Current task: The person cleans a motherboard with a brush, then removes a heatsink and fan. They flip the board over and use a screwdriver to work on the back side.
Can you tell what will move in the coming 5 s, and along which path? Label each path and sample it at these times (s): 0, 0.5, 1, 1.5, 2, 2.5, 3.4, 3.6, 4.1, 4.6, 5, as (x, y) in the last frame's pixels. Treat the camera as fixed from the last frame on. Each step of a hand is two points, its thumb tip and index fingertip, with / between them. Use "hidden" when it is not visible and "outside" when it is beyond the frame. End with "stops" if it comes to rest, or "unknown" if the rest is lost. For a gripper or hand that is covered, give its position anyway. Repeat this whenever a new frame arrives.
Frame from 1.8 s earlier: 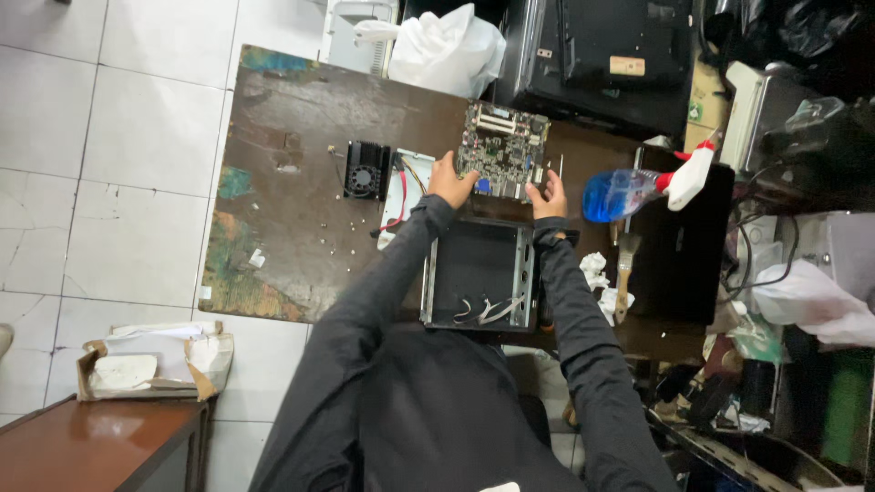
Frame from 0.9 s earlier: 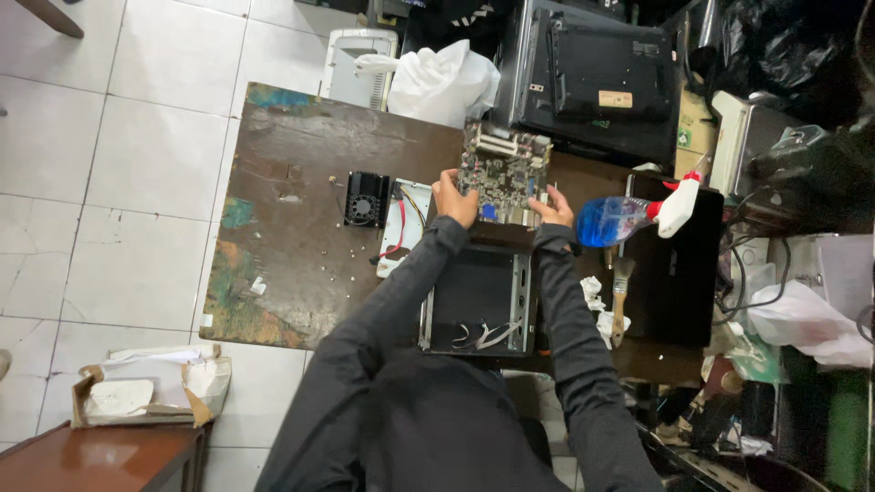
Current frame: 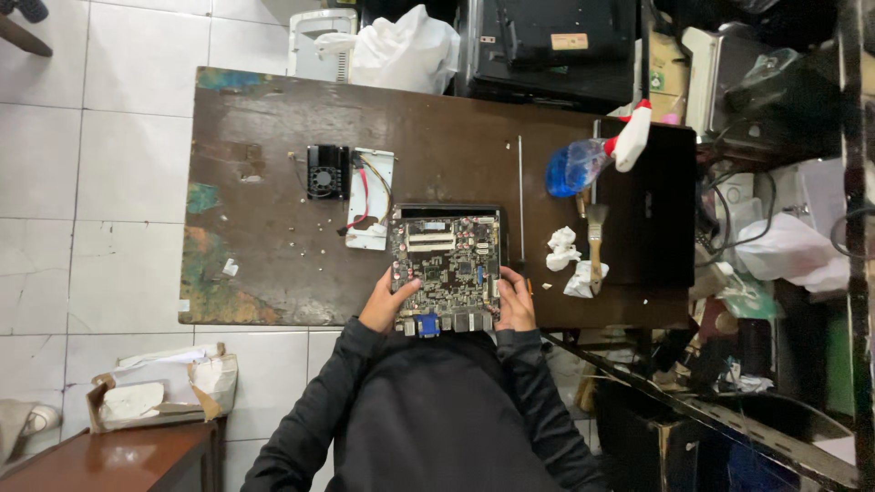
motherboard: (446, 275) (449, 278) (461, 268) stops
wooden-handled paintbrush: (595, 247) (589, 254) (604, 246) (596, 272) (487, 273) (493, 265) (551, 204) (523, 231) (577, 220) (575, 254) (586, 265)
left hand: (422, 287)/(416, 267) (424, 286)/(418, 279) (417, 268)/(417, 255) (421, 269)/(425, 263) (426, 270)/(427, 254) (417, 271)/(421, 261) (425, 271)/(430, 268) (423, 271)/(428, 268) (414, 268)/(418, 264) stops
right hand: (502, 289)/(503, 276) (574, 279)/(613, 258) (605, 270)/(613, 247) (590, 300)/(601, 280) (487, 285)/(481, 290) (502, 278)/(500, 284) (557, 203)/(548, 215) (527, 236)/(522, 248) (582, 226)/(577, 231) (593, 262)/(579, 275) (610, 260)/(588, 277)

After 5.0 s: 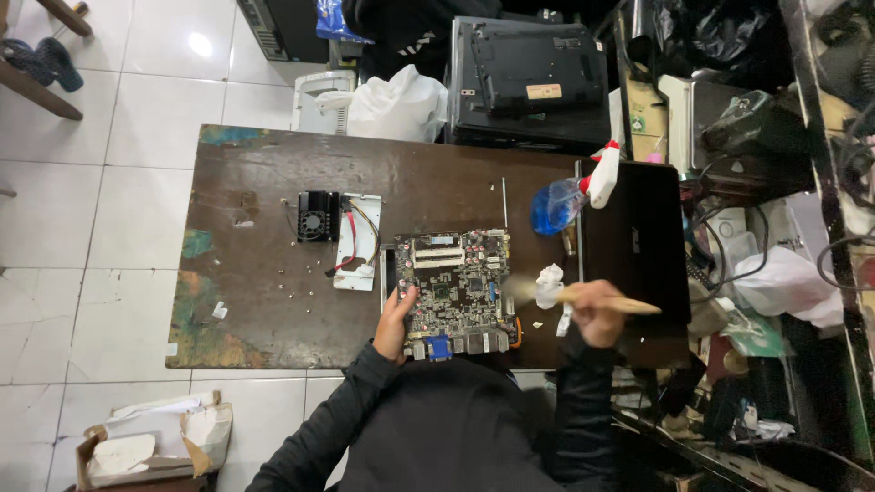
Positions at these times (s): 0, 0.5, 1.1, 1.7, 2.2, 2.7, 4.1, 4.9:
motherboard: (454, 295) (455, 291) (453, 288) (463, 293) (462, 281) (466, 284) (464, 278) (458, 282)
wooden-handled paintbrush: (580, 297) (588, 290) (568, 319) (602, 309) (478, 337) (521, 326) (463, 334) (497, 320)
left hand: (408, 296)/(413, 287) (413, 294)/(416, 285) (408, 292)/(412, 281) (421, 292)/(423, 283) (408, 280)/(420, 276) (415, 285)/(423, 279) (416, 272)/(418, 273) (407, 275)/(407, 272)
right hand: (601, 291)/(580, 309) (592, 288)/(585, 310) (574, 318)/(572, 333) (623, 304)/(608, 327) (468, 346)/(478, 359) (515, 327)/(524, 347) (448, 345)/(460, 360) (496, 330)/(499, 347)

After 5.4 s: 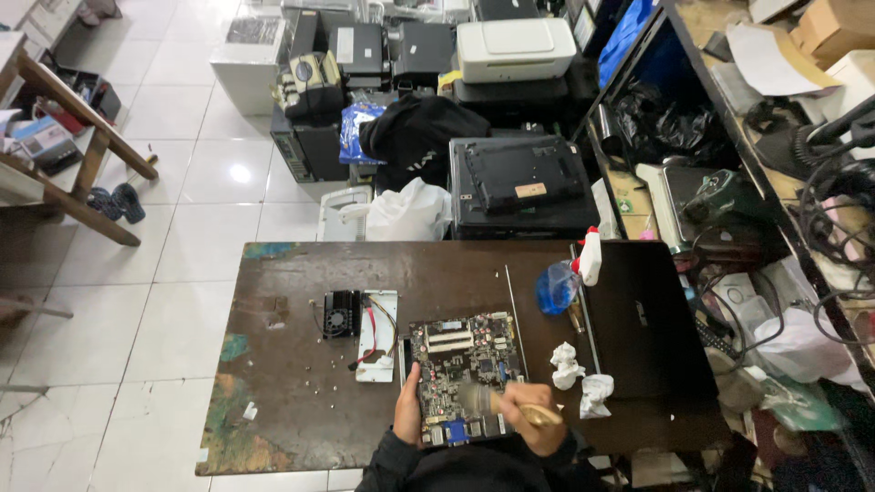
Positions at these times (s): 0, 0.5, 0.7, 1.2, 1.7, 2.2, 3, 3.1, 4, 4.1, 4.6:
wooden-handled paintbrush: (509, 406) (538, 328) (500, 371) (510, 320) (507, 349) (533, 357) (542, 368) (542, 368) (537, 355) stops
left hand: (416, 374)/(423, 371) (427, 379)/(428, 375) (429, 379)/(429, 376) (425, 379)/(427, 375) (424, 377)/(424, 373) (423, 377)/(424, 374) (414, 377)/(415, 375) (416, 378)/(415, 374) (399, 386)/(416, 370) (409, 406)/(439, 387) (422, 369)/(418, 334)
right hand: (506, 412)/(513, 427) (592, 352)/(537, 339) (487, 366)/(493, 379) (493, 326)/(490, 319) (490, 343)/(495, 361) (520, 358)/(517, 366) (555, 405)/(528, 366) (549, 403)/(531, 366) (512, 384)/(529, 391) (513, 393)/(510, 382) (533, 378)/(524, 378)

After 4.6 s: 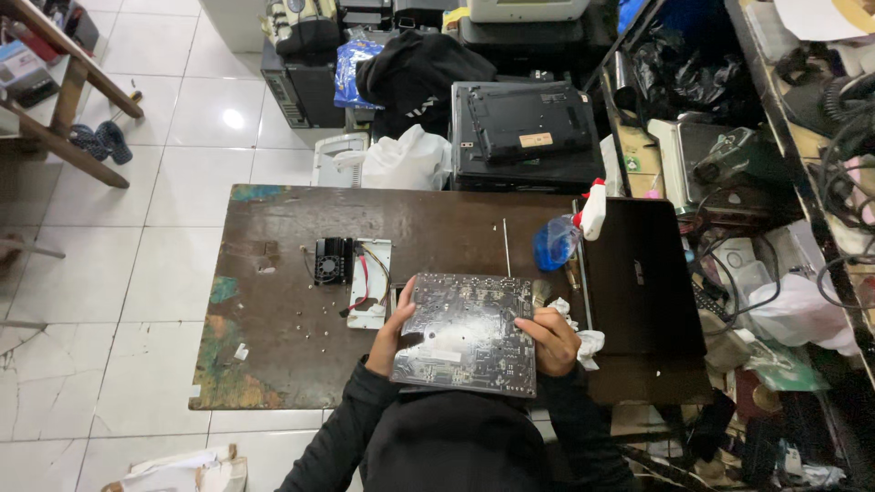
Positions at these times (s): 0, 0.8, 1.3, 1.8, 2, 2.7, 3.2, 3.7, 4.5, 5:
motherboard: (466, 332) (463, 332) (462, 346) (479, 298) (456, 314) (429, 313) (423, 311) (413, 309) (419, 340) (410, 336)
gray case cables: (470, 372) (470, 372) (470, 372) (470, 372) (470, 372) hidden hidden (508, 354) (497, 360) (481, 373)
left hand: (414, 316)/(412, 282) (417, 322)/(404, 277) (394, 309)/(422, 299) (436, 340)/(429, 305) (429, 325)/(430, 324) (384, 311)/(388, 314) (380, 310)/(386, 312) (370, 318)/(376, 321) (381, 334)/(386, 337) (375, 337)/(381, 339)
right hand: (527, 329)/(517, 328) (509, 324)/(528, 303) (510, 338)/(507, 329) (503, 307)/(517, 287) (484, 323)/(496, 302) (458, 351)/(442, 350) (448, 381)/(451, 366) (518, 348)/(524, 350) (515, 395)/(511, 355) (488, 379)/(505, 339)

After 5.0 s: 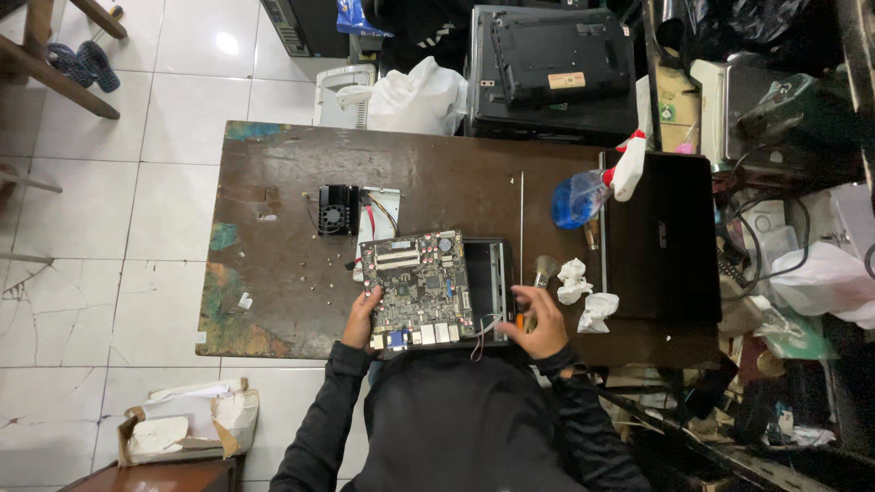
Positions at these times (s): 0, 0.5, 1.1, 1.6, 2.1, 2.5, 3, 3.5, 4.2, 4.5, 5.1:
motherboard: (417, 290) (453, 299) (448, 298) (438, 297) (440, 297) (439, 296) (438, 304) stops
black heatsink with fan: (339, 210) (339, 210) (339, 210) (339, 210) (339, 210) (339, 210) (339, 210) (341, 208) (346, 202) (428, 265) (440, 269)
left hand: (381, 289)/(387, 291) (422, 292)/(425, 298) (418, 297)/(403, 273) (416, 296)/(403, 273) (419, 296)/(410, 274) (420, 297)/(409, 276) (399, 283)/(390, 268) (366, 219)/(329, 189) (340, 212)/(340, 193) (398, 264)/(437, 242) (411, 260)/(449, 249)
right hand: (496, 337)/(515, 298) (515, 296)/(510, 290) (498, 301)/(500, 292) (490, 316)/(501, 299) (489, 321)/(502, 302) (492, 320)/(514, 296) (510, 312)/(534, 294) (525, 307)/(550, 294) (531, 299)/(558, 281) (516, 303)/(542, 284) (521, 306)/(545, 289)

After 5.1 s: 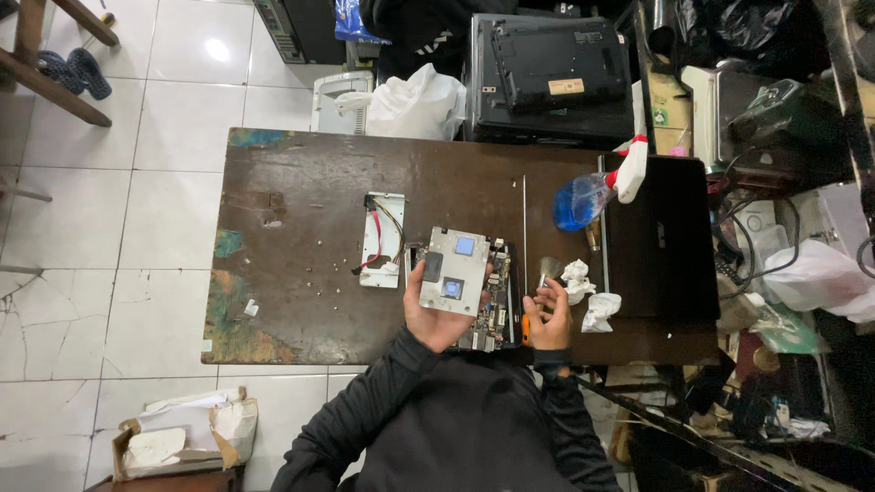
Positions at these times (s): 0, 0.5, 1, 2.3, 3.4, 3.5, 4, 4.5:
wooden-handled paintbrush: (545, 282) (545, 291) (573, 313) (547, 280) (539, 262) stops
black heatsink with fan: (453, 271) (431, 282) (443, 286) (443, 283) (485, 280) (485, 279) (485, 265) (525, 269)
left hand: (423, 262)/(461, 251) (410, 281)/(431, 271) (419, 276)/(451, 272) (458, 310)/(444, 260) (471, 320)/(516, 244) (473, 316)/(516, 242) (456, 241)/(471, 228) (445, 286)/(457, 279)
right hand: (527, 306)/(550, 289) (531, 312)/(543, 290) (560, 335)/(567, 308) (546, 307)/(534, 281) (474, 317)/(480, 263) (479, 313)/(484, 263) (482, 307)/(492, 251) (569, 284)/(517, 266)

